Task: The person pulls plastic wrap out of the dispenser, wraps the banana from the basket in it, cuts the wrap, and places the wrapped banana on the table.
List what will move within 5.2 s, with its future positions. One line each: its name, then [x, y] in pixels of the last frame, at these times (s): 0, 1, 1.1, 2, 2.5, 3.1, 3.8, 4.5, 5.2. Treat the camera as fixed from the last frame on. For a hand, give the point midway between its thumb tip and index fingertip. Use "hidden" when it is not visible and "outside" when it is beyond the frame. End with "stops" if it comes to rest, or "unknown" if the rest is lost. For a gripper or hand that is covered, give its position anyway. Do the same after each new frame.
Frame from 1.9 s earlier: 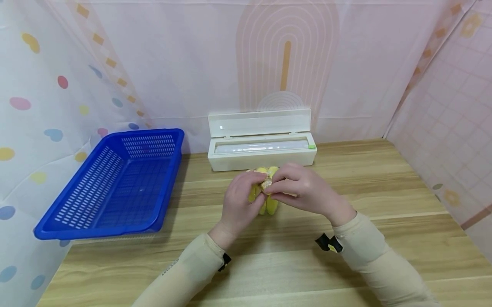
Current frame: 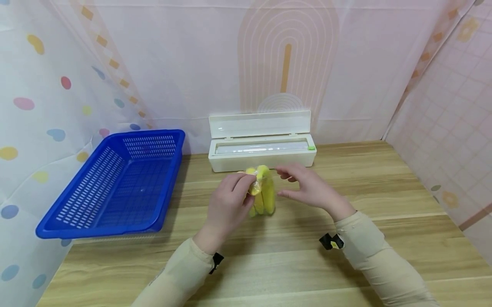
bunch of yellow bananas in plastic wrap: [262, 190] [262, 175] [263, 173] [266, 163] [265, 158] [263, 157] [262, 153] [264, 148] [264, 160]
left hand: [241, 183] [235, 183] [235, 185] [231, 186] [222, 181] [217, 179] [216, 174] [220, 168] [224, 170]
right hand: [265, 181] [264, 192] [266, 188] [276, 175] [278, 169] [279, 169] [279, 165] [282, 159] [280, 158]

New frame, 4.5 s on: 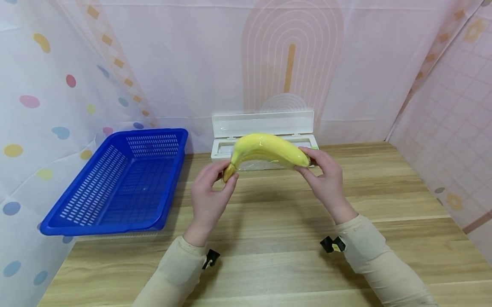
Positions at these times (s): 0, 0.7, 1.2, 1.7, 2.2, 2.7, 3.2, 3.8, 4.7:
bunch of yellow bananas in plastic wrap: [268, 148] [267, 160] [267, 173] [270, 182] [269, 188] [270, 191] [270, 190] [268, 180] [270, 184]
left hand: [223, 168] [227, 170] [228, 172] [231, 176] [231, 177] [232, 177] [232, 177] [230, 183] [232, 201]
right hand: [285, 159] [283, 158] [280, 164] [280, 171] [279, 176] [279, 178] [279, 177] [281, 174] [284, 189]

